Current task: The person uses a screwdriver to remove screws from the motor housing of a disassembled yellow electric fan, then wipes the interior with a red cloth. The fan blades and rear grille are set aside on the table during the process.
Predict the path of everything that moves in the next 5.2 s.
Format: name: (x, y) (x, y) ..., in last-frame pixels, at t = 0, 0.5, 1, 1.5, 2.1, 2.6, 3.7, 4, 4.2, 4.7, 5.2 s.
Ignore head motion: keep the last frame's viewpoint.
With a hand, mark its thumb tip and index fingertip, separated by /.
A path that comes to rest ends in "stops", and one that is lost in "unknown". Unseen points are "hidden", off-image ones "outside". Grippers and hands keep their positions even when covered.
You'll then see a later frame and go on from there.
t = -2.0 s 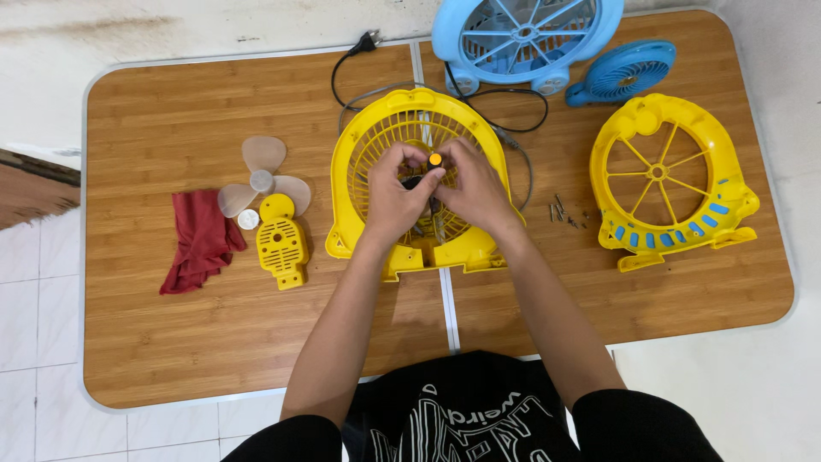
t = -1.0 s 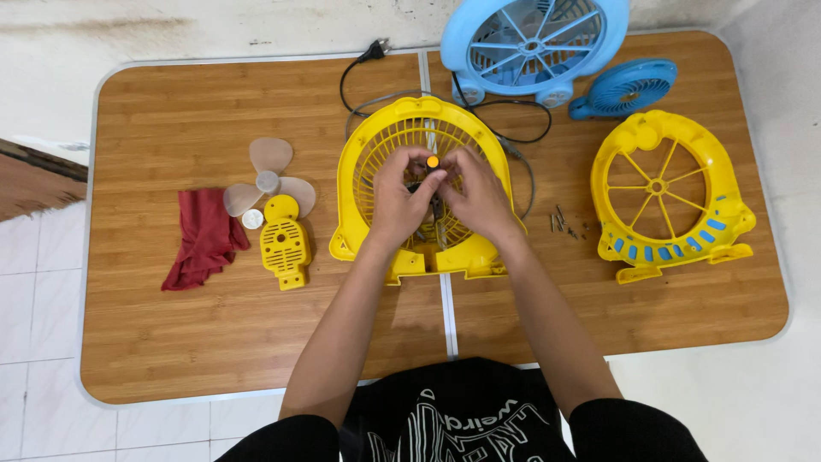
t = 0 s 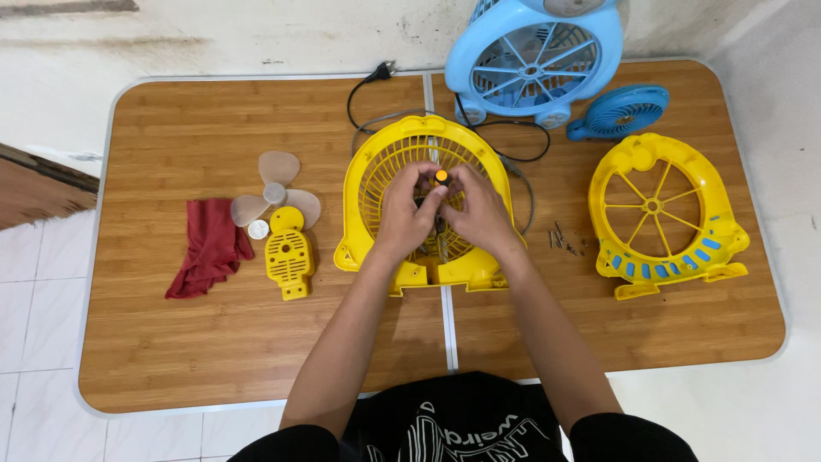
black and orange screwdriver: (441, 184) (443, 184) (438, 185) (431, 182) (425, 180) (425, 177) (427, 180) (426, 180) (442, 184) (569, 217) (585, 215)
long metal screw: hidden hidden hidden hidden hidden hidden (445, 191) (456, 187) (486, 192) (582, 214) hidden
left hand: (442, 190)/(435, 169) (439, 192)/(446, 161) (450, 193)/(431, 173) (439, 186)/(430, 167) (434, 185)/(427, 164) (432, 183)/(427, 164) (436, 186)/(427, 166) (436, 184)/(427, 165) (449, 185)/(445, 165) (580, 213)/(577, 189) (589, 223)/(590, 197)
right hand: (443, 203)/(449, 184) (447, 197)/(442, 176) (446, 197)/(445, 182) (443, 214)/(441, 197) (448, 210)/(440, 203) (444, 206)/(448, 199) (450, 198)/(455, 192) (459, 189)/(471, 186) (489, 192)/(500, 190) (581, 218)/(590, 215) (564, 234)/(570, 234)

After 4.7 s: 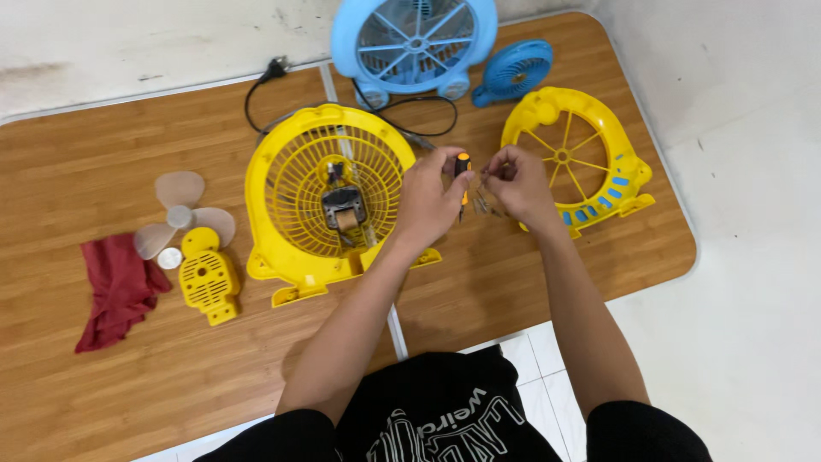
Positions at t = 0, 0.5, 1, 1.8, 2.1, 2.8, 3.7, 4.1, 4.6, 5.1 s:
black and orange screwdriver: (462, 180) (479, 174) (482, 174) (379, 142) (299, 160) hidden hidden hidden (320, 208) (317, 206)
left hand: (470, 173)/(462, 150) (485, 181)/(480, 156) (488, 182)/(483, 158) (389, 147)/(379, 124) (314, 160)/(304, 141) (315, 208)/(315, 208) (312, 208)/(312, 204) (325, 216)/(311, 205) (325, 212)/(311, 205) (318, 211)/(309, 206)
right hand: (485, 179)/(492, 173) (477, 197)/(483, 196) (478, 197)/(484, 197) (412, 165)/(412, 156) (352, 185)/(346, 172) (359, 203)/(354, 194) (354, 202)/(336, 187) (343, 196)/(335, 189) (336, 194)/(339, 188) (335, 195)/(338, 188)

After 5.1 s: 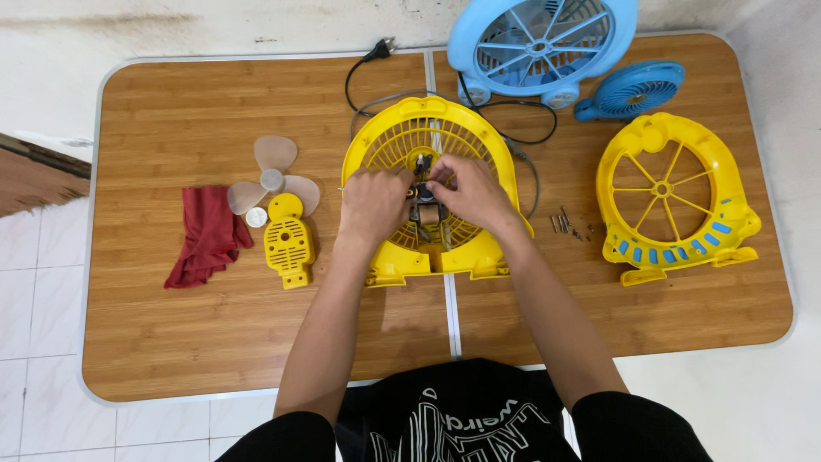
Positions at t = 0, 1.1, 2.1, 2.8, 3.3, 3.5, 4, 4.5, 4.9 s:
black and orange screwdriver: (408, 193) (408, 190) (400, 187) (352, 204) (295, 225) (260, 219) (245, 210) (254, 206) (294, 184)
black motor bearing bracket: (425, 193) (426, 193) (425, 177) (389, 183) (342, 202) (303, 196) (286, 203) stops
left hand: (407, 198)/(400, 191) (411, 194)/(402, 189) (413, 192)/(404, 178) (367, 202)/(357, 191) (315, 221)/(309, 205) (278, 216)/(271, 200) (255, 214)/(252, 199) (261, 214)/(257, 195) (306, 191)/(299, 168)
right hand: (429, 186)/(433, 179) (430, 187)/(434, 179) (431, 189)/(424, 170) (395, 198)/(386, 180) (345, 215)/(334, 198) (305, 205)/(291, 193) (288, 201)/(277, 200) (294, 203)/(280, 196) (311, 168)/(307, 158)

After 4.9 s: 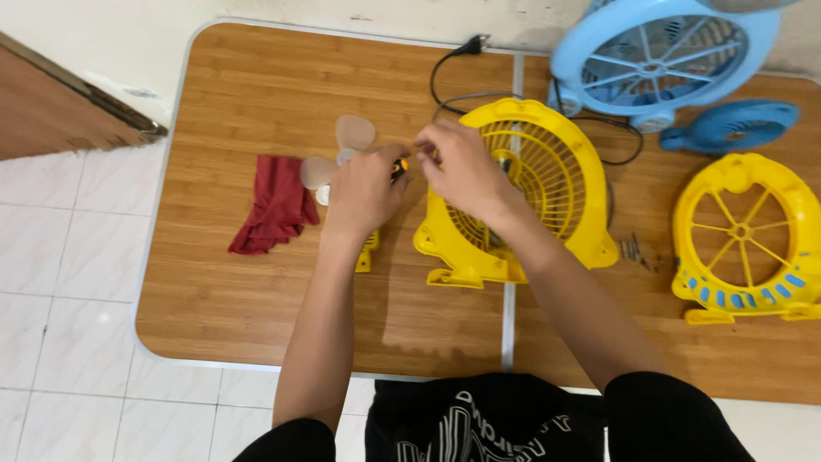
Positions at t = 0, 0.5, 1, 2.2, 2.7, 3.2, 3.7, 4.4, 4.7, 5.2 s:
black and orange screwdriver: (398, 168) hidden hidden (357, 216) (330, 227) (330, 228) (325, 211) (514, 146) (525, 150) (511, 159)
metal motor rotor: (504, 195) (505, 192) (509, 198) (373, 202) (348, 214) (350, 215) (356, 222) stops
left hand: (409, 177)/(406, 152) (494, 210)/(493, 196) (492, 213)/(498, 205) (375, 218)/(367, 198) (345, 226)/(337, 212) (344, 230)/(336, 214) (338, 217)/(327, 186) (528, 155)/(537, 119) (536, 156)/(541, 124) (518, 162)/(519, 134)
right hand: (421, 155)/(419, 143) (513, 203)/(516, 187) (524, 201)/(518, 195) (377, 197)/(371, 190) (349, 209)/(340, 207) (350, 215)/(346, 212) (361, 209)/(350, 197) (506, 169)/(501, 150) (529, 174)/(523, 165) (524, 179)/(515, 175)

